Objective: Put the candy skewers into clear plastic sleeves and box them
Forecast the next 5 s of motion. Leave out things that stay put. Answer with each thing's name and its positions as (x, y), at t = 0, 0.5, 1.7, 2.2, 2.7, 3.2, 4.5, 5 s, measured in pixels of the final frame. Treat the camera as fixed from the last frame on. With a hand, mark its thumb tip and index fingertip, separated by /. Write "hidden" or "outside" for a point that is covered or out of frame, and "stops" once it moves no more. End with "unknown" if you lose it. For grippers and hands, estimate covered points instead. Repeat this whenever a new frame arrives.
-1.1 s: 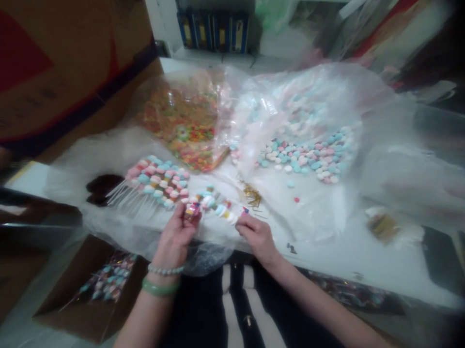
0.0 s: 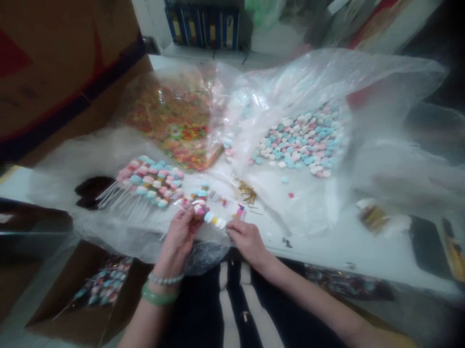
left hand: (198, 205)/(198, 204) (196, 208)/(198, 206) (200, 205)/(200, 201) (190, 200)/(185, 200) (195, 201)/(199, 202) (201, 202)/(202, 205) (197, 200)/(199, 201) (203, 202)/(202, 204)
right hand: (228, 232)/(227, 237) (225, 236)/(227, 233) (218, 237)/(223, 238) (224, 229)/(227, 233) (226, 228)/(228, 229) (224, 230)/(225, 231) (227, 224)/(227, 227) (224, 226)/(224, 231)

